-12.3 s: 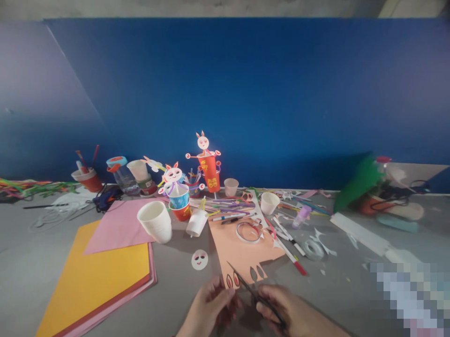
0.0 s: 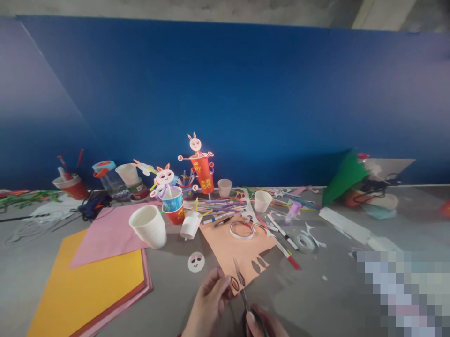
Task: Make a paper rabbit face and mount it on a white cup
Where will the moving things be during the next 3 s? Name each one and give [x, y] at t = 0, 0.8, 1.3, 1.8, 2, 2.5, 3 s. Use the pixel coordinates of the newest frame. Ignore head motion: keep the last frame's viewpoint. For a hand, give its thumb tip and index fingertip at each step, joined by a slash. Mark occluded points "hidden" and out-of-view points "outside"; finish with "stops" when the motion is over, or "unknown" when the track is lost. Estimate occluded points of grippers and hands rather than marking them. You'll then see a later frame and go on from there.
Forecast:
black-handled scissors: hidden hidden [251, 276] [256, 274] [255, 274] [257, 274] [263, 274]
left hand: [231, 277]/[228, 289] [227, 273]/[223, 286] [230, 276]/[229, 285] [231, 276]/[229, 286] [233, 278]/[232, 285] [237, 270]/[239, 276] [234, 269]/[236, 281]

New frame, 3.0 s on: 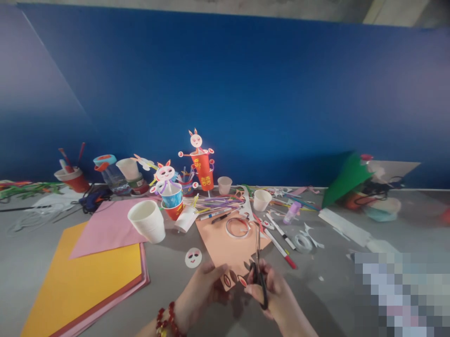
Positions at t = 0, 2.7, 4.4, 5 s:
black-handled scissors: [258, 271] [244, 300] hidden [247, 265]
paper rabbit ear cutout: [242, 280] [230, 275] [229, 279] [230, 288]
left hand: [230, 265]/[232, 277] [231, 275]/[226, 287] [230, 279]/[220, 286] [225, 290]/[227, 294]
right hand: [245, 288]/[252, 278] [244, 316]/[245, 320] unknown

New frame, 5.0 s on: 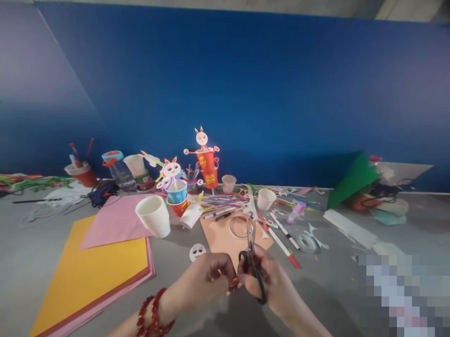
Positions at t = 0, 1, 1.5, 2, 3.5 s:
black-handled scissors: [252, 260] [244, 286] hidden hidden [244, 253]
paper rabbit ear cutout: [235, 282] [226, 257] [226, 257] [227, 256] [230, 257]
left hand: [229, 284]/[232, 288] [228, 260]/[230, 266] [229, 260]/[227, 269] [229, 260]/[228, 268] [228, 263]/[229, 256]
right hand: [233, 276]/[244, 270] [242, 300]/[241, 297] unknown

